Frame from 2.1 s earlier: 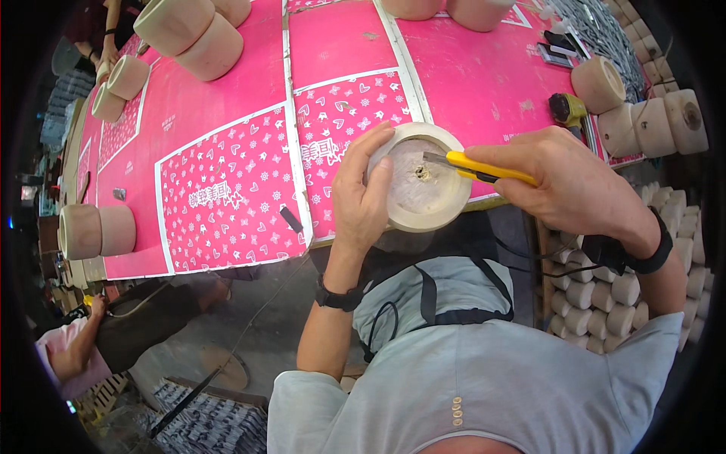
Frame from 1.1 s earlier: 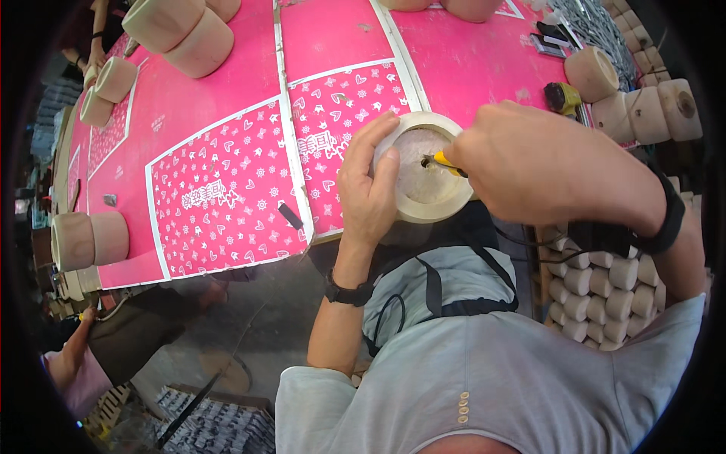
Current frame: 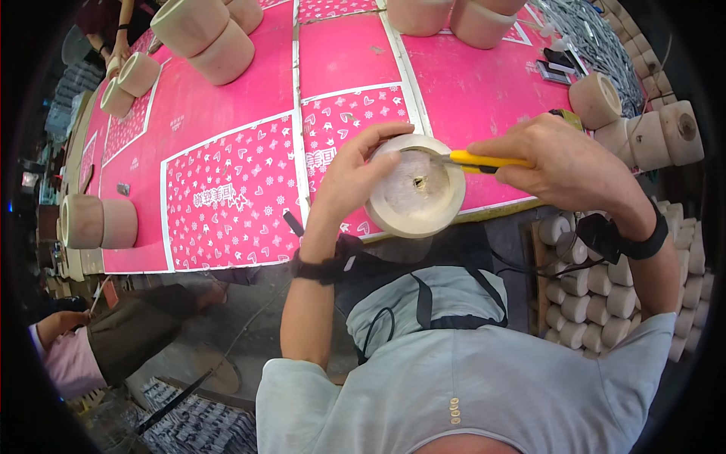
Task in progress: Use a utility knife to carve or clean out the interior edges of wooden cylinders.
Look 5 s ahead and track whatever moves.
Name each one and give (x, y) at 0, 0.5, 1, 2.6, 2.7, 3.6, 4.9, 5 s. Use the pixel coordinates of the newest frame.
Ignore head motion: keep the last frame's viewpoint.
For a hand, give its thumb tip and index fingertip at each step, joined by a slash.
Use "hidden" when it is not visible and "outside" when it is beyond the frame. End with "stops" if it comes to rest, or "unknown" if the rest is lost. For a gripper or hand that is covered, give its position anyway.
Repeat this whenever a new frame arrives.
yellow utility knife: (482, 161) (516, 140) (457, 159) (435, 173) (433, 174) (455, 174) (508, 151) (503, 147)
left hand: (406, 160)/(409, 128) (407, 178)/(402, 123) (400, 145)/(408, 125) (411, 141)/(424, 131) (412, 141)/(425, 132) (410, 139)/(424, 129) (377, 195)/(361, 162) (413, 238)/(405, 185)
right hand: (509, 169)/(481, 151) (540, 152)/(514, 129) (498, 164)/(467, 149) (476, 182)/(451, 169) (477, 184)/(452, 171) (479, 173)/(472, 176) (516, 153)/(506, 141) (509, 148)/(500, 137)

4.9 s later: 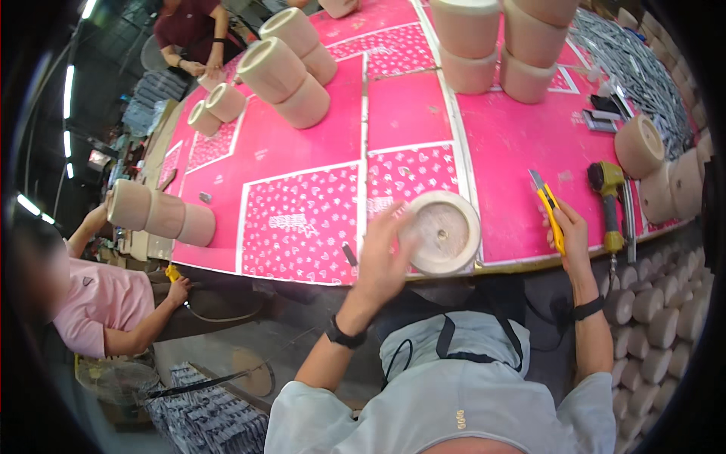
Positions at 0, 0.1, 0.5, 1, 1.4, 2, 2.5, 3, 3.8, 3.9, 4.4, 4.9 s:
yellow utility knife: (549, 209) (546, 205) (537, 204) (539, 206) (545, 216) (536, 212) (535, 205) (549, 197) (552, 193) (550, 195) (545, 199) (480, 225)
hollowed wooden cylinder: (440, 233) (442, 234) (434, 229) (284, 140) (258, 138) (263, 118) stops
hollowed wooden cylinder: (465, 26) (465, 26) (465, 26) (465, 26) (465, 26) (465, 26) (462, 20) (470, 160) (438, 215) (439, 215) stops
left hand: (418, 241)/(407, 212) (444, 281)/(440, 236) (425, 273)/(422, 243) (286, 165)/(264, 145) (265, 144)/(246, 135) (377, 84)/(357, 60) (448, 4)/outside (472, 186)/(465, 145) (431, 269)/(429, 234) (429, 252)/(424, 207) (430, 195)/(431, 175) (418, 203)/(418, 178)
right hand: (554, 210)/(548, 198) (550, 206)/(545, 194) (542, 210)/(540, 196) (542, 216)/(542, 202) (549, 226)/(551, 212) (542, 220)/(543, 208) (536, 217)/(536, 204) (540, 208)/(543, 198) (548, 203)/(544, 197) (549, 203)/(545, 197) (556, 215)/(548, 193) (500, 238)/(485, 218)

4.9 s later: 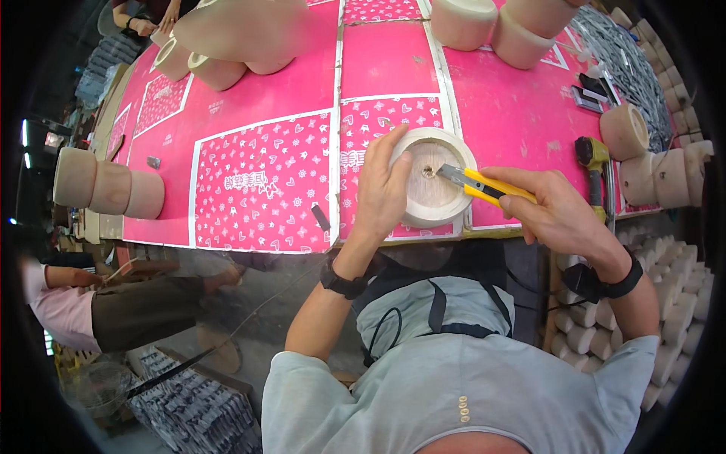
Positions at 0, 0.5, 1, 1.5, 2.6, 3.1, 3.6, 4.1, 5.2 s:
yellow utility knife: (484, 186) (475, 183) (508, 169) (468, 198) (463, 190) (475, 179) (468, 185) (475, 182) (508, 166)
hollowed wooden cylinder: (430, 177) (433, 177) (436, 175) (434, 176) (439, 186) (442, 186) stops
left hand: (406, 158)/(404, 129) (406, 156)/(404, 129) (430, 174)/(416, 130) (412, 148)/(410, 126) (424, 153)/(430, 134) (426, 153)/(432, 134) (426, 153)/(429, 133) (427, 154)/(430, 133) (456, 152)/(463, 138)
right hand: (509, 202)/(488, 178) (506, 203)/(484, 166) (536, 201)/(518, 164) (502, 231)/(482, 199) (507, 216)/(480, 187) (503, 185)/(489, 173) (492, 184)/(476, 178) (501, 183)/(486, 176) (541, 182)/(518, 153)

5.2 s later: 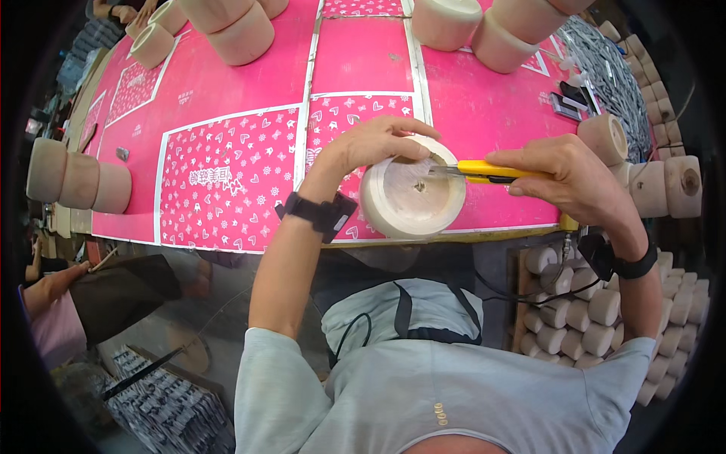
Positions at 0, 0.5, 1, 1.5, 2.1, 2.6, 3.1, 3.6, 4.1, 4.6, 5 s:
yellow utility knife: (482, 171) (467, 169) (446, 179) (442, 183) (442, 188) (465, 187) (528, 167) (502, 169) (503, 172) (505, 179) (503, 178)
hollowed wooden cylinder: (414, 186) (415, 193) (414, 193) (414, 192) (413, 191) (416, 190) (414, 193) (396, 175) (303, 8) stops
left hand: (427, 154)/(436, 140) (430, 153)/(437, 149) (435, 154)/(439, 151) (435, 154)/(443, 149) (431, 152)/(439, 150) (435, 153)/(443, 149) (410, 167)/(405, 125) (385, 226)/(380, 188) (310, 24)/(288, 4) (422, 14)/outside (439, 5)/outside
right hand: (516, 190)/(493, 158) (503, 176)/(481, 152) (494, 181)/(468, 164) (493, 187)/(482, 177) (482, 192)/(476, 185) (492, 194)/(482, 189) (544, 173)/(533, 162) (507, 177)/(503, 166) (505, 186)/(505, 172) stops

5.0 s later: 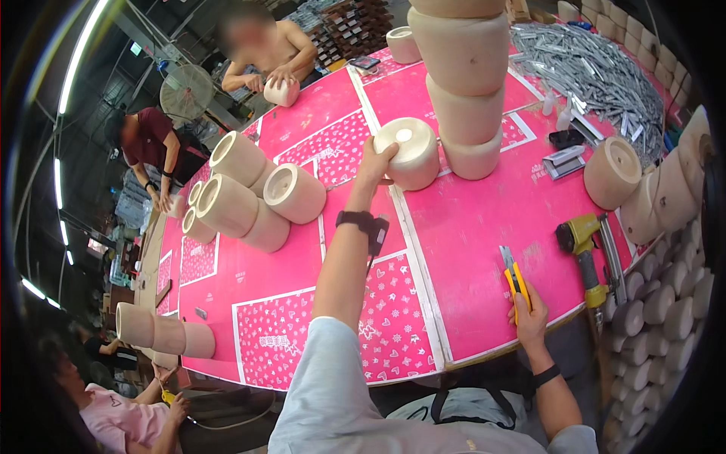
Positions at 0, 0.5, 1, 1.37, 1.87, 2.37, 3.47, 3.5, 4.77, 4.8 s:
yellow utility knife: (516, 281) (519, 274) (520, 267) (518, 270) (488, 294) (428, 344) (415, 358) (413, 358) (411, 366) (410, 368)
hollowed wooden cylinder: (407, 153) (439, 249) (430, 268) (398, 329) (401, 325) (402, 332) (399, 341) (399, 342) (403, 347) (403, 347)
left hand: (398, 144)/(377, 137) (424, 270)/(404, 217) (424, 304)/(411, 275) (397, 366)/(378, 338) (401, 326)/(383, 286) (371, 316)/(374, 298) (368, 345)/(361, 322) (368, 343)/(362, 320) (371, 343)/(368, 321) (371, 343)/(368, 321)
right hand: (518, 295)/(521, 278) (519, 287)/(521, 270) (520, 280)/(521, 264) (521, 277)/(518, 266) (501, 306)/(493, 284) (442, 351)/(431, 330) (427, 367)/(417, 346) (428, 367)/(419, 347) (427, 379)/(423, 361) (427, 380)/(422, 362)

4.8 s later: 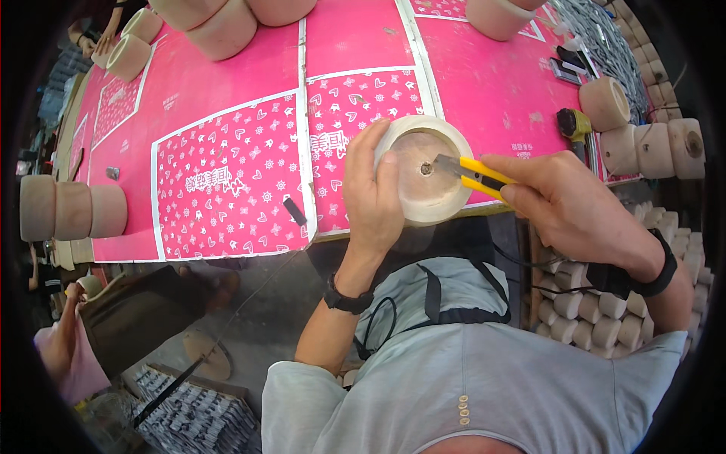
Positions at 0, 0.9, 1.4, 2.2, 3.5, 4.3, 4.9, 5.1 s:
yellow utility knife: (480, 177) (477, 182) (492, 191) (506, 183) (498, 195) (497, 204) (510, 191) (508, 182)
hollowed wooden cylinder: (423, 169) (425, 173) (424, 175) (438, 177) (439, 186) (447, 184) (445, 183) (439, 182)
left hand: (388, 155)/(383, 124) (390, 165)/(382, 133) (379, 159)/(372, 131) (393, 162)/(373, 127) (429, 151)/(437, 129) (416, 175)/(405, 140) (421, 151)/(420, 129) (411, 153)/(407, 132)
right hand: (516, 191)/(493, 172) (509, 194)/(485, 178) (515, 197)/(490, 180) (536, 194)/(513, 175) (528, 202)/(503, 184) (521, 210)/(496, 192) (533, 204)/(508, 188) (536, 200)/(508, 181)

